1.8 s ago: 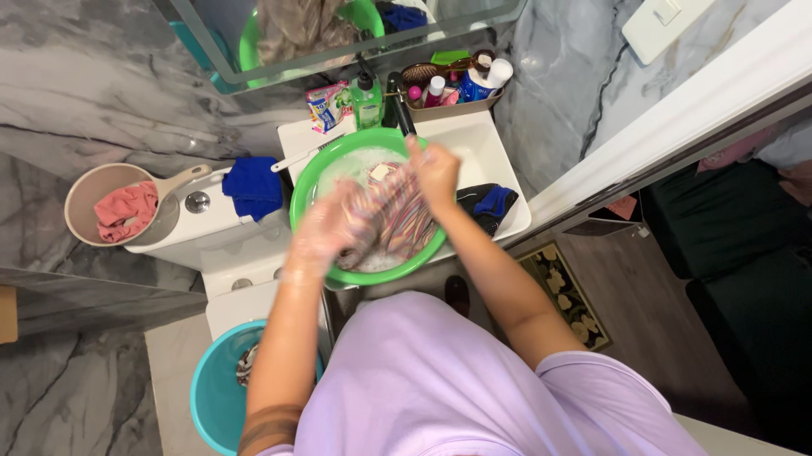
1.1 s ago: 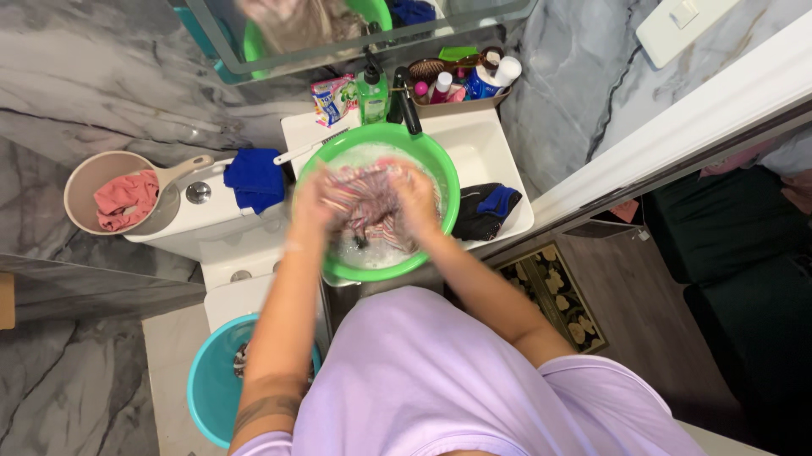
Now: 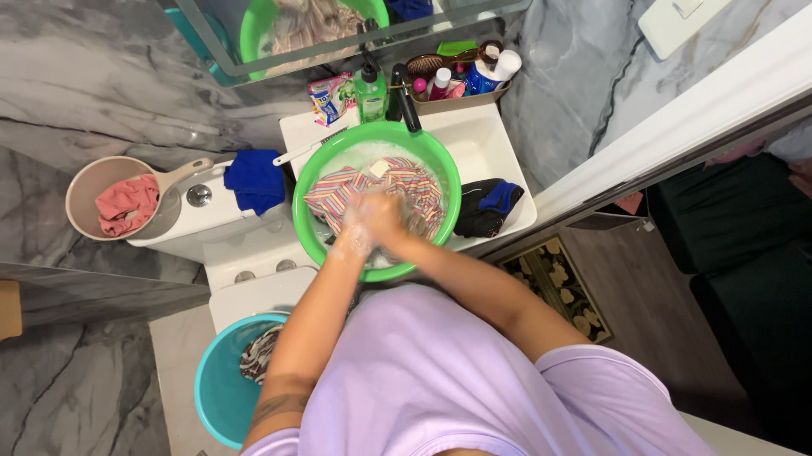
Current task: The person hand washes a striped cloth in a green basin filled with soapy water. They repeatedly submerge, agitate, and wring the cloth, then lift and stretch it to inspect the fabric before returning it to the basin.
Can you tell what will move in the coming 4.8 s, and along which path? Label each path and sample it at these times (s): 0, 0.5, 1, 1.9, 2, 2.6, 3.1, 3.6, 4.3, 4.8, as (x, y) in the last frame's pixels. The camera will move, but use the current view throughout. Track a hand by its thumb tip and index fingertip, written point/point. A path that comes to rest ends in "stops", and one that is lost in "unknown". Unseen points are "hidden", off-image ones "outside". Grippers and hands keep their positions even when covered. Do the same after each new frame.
left hand: (374, 192)/(382, 187) (373, 192)/(383, 188) (356, 183)/(373, 180) (364, 187)/(366, 171) (375, 189)/(378, 179) (373, 186)/(379, 187) (335, 173)/(348, 175) (317, 192)/(318, 177) (375, 190)/(381, 191) (369, 194)/(385, 192)
right hand: (362, 201)/(363, 201) (361, 191)/(368, 201) (387, 150)/(396, 166) (355, 203)/(358, 202) (348, 198)/(357, 204) (357, 183)/(366, 192) (351, 206)/(356, 203) (391, 191)/(387, 177) (339, 212)/(351, 214) (345, 214)/(359, 221)

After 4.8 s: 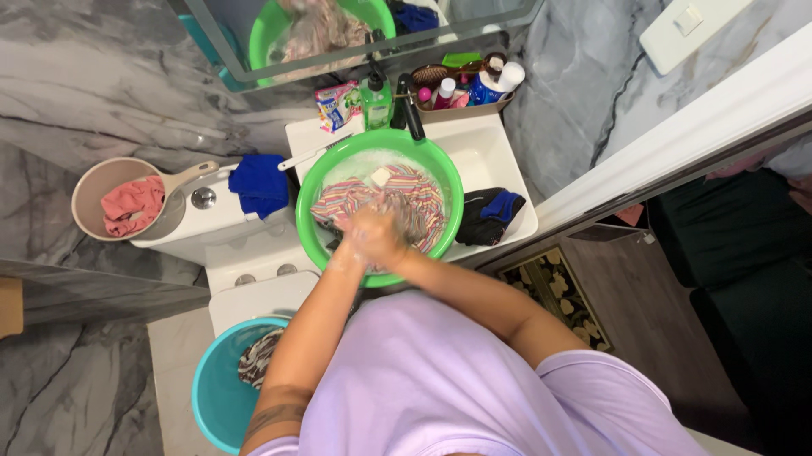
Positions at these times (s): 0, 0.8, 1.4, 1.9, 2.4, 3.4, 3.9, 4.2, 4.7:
left hand: (370, 202)/(385, 200) (343, 207)/(361, 199) (364, 196)/(372, 194) (368, 197)/(373, 197) (356, 209)/(357, 203) (354, 205)/(370, 204) (319, 200)/(342, 191) (338, 205)/(343, 190) (368, 198)/(379, 192)
right hand: (346, 222)/(360, 229) (373, 189)/(389, 151) (353, 216)/(356, 210) (353, 207)/(355, 213) (349, 257)/(346, 225) (345, 220)/(352, 221) (435, 154)/(444, 158) (381, 228)/(382, 196) (347, 208)/(355, 209)

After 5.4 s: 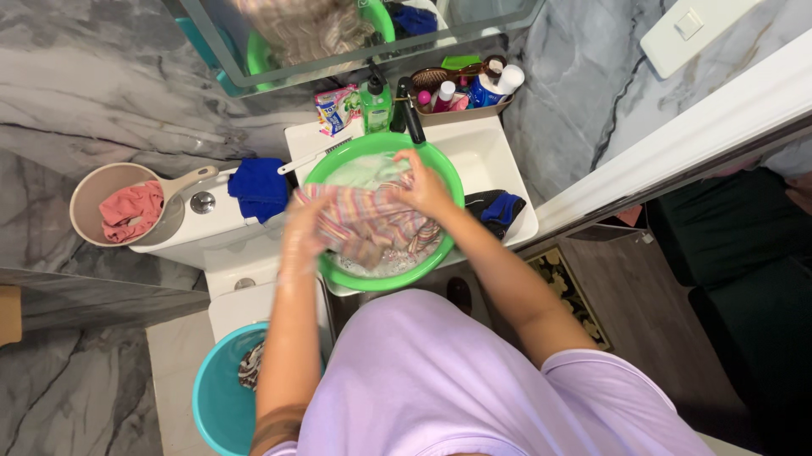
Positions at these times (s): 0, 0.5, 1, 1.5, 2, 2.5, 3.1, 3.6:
pink striped cloth: (370, 220) (395, 213) (397, 212) (367, 199) (395, 208) (395, 212) (395, 214) (387, 214)
left hand: (330, 193)/(325, 190) (347, 201)/(365, 190) (369, 196)/(381, 196) (308, 183)/(315, 147) (372, 189)/(371, 180) (375, 194)/(385, 191) (369, 195)/(380, 193) (309, 177)/(349, 177)
right hand: (387, 199)/(397, 174) (353, 221)/(356, 214) (346, 223)/(350, 224) (373, 213)/(385, 173) (362, 209)/(363, 206) (364, 206)/(370, 211) (364, 204)/(369, 208) (396, 153)/(402, 163)

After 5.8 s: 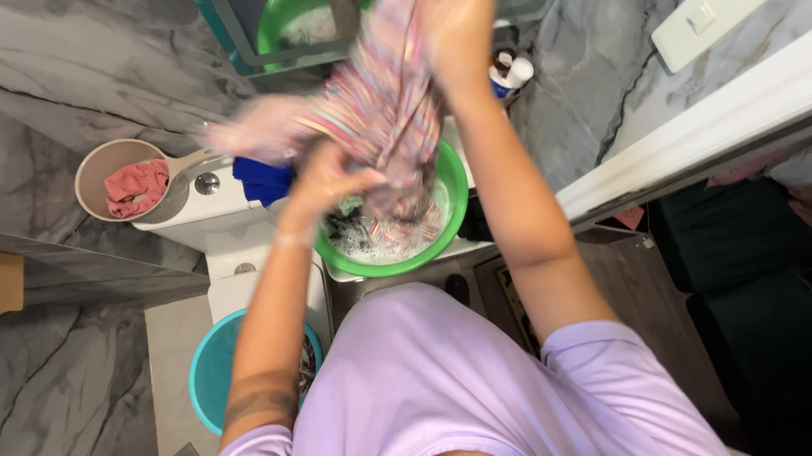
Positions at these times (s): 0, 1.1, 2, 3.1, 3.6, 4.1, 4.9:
pink striped cloth: (378, 114) (370, 204) (384, 205) (383, 196) (375, 189) (377, 203) (374, 203)
left hand: (375, 174)/(372, 139) (374, 185)/(382, 185) (340, 169)/(346, 173) (358, 162)/(380, 161) (333, 160)/(361, 156) (358, 181)/(373, 183) (369, 172)/(382, 180)
right hand: (379, 9)/(412, 28) (372, 183)/(374, 188) (397, 150)/(405, 160) (407, 212)/(410, 212) (407, 185)/(399, 176) (400, 181)/(398, 179) (383, 174)/(389, 175)

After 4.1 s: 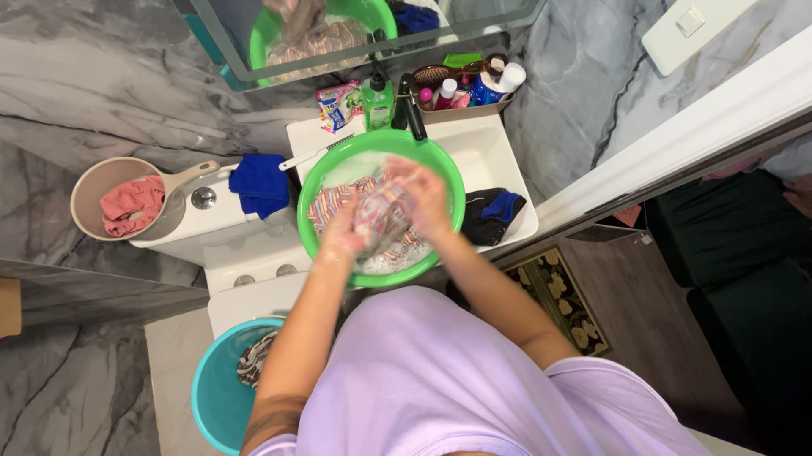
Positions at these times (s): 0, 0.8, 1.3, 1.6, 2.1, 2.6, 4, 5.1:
pink striped cloth: (376, 213) (373, 213) (381, 206) (379, 209) (376, 208) (379, 206) (376, 211) (395, 202)
left hand: (357, 191)/(372, 192) (367, 182)/(380, 190) (353, 186)/(369, 184) (383, 186)/(392, 193) (385, 189)/(392, 195) (387, 194)/(392, 199) (386, 190)/(395, 188) (392, 202)/(381, 160)
right hand: (399, 190)/(397, 189) (381, 183)/(387, 184) (397, 193)/(391, 190) (376, 194)/(377, 195) (371, 187)/(380, 200) (375, 193)/(378, 196) (370, 186)/(383, 197) (401, 150)/(398, 161)

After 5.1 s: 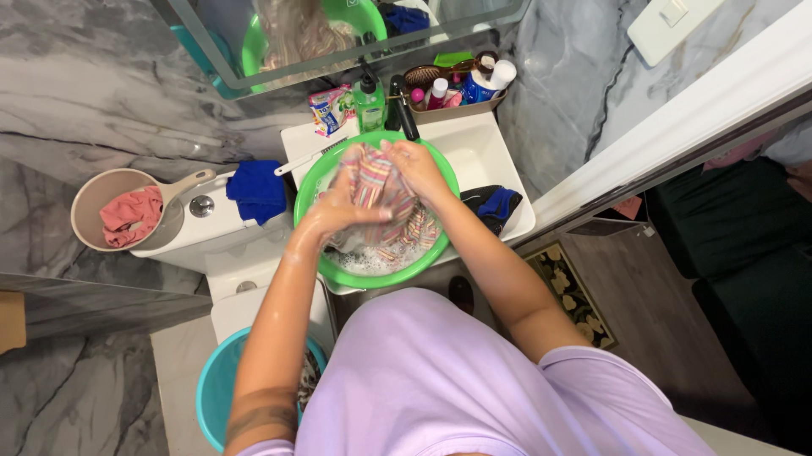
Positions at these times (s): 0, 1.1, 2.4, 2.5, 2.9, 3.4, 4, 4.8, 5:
pink striped cloth: (381, 200) (372, 124) (372, 196) (375, 194) (371, 202) (373, 209) (372, 201) stops
left hand: (377, 200)/(364, 159) (305, 138)/(309, 131) (397, 227)/(383, 211) (390, 214)/(386, 207) (346, 205)/(361, 210) (341, 215)/(341, 202) (358, 206)/(371, 187) (372, 187)/(386, 187) (385, 188)/(394, 193)
right hand: (385, 148)/(383, 159) (440, 17)/(436, 14) (391, 147)/(393, 154) (397, 120)/(398, 128) (368, 236)/(372, 217) (412, 181)/(408, 189) (354, 188)/(347, 179) (367, 198)/(368, 195) (366, 195)/(371, 196)

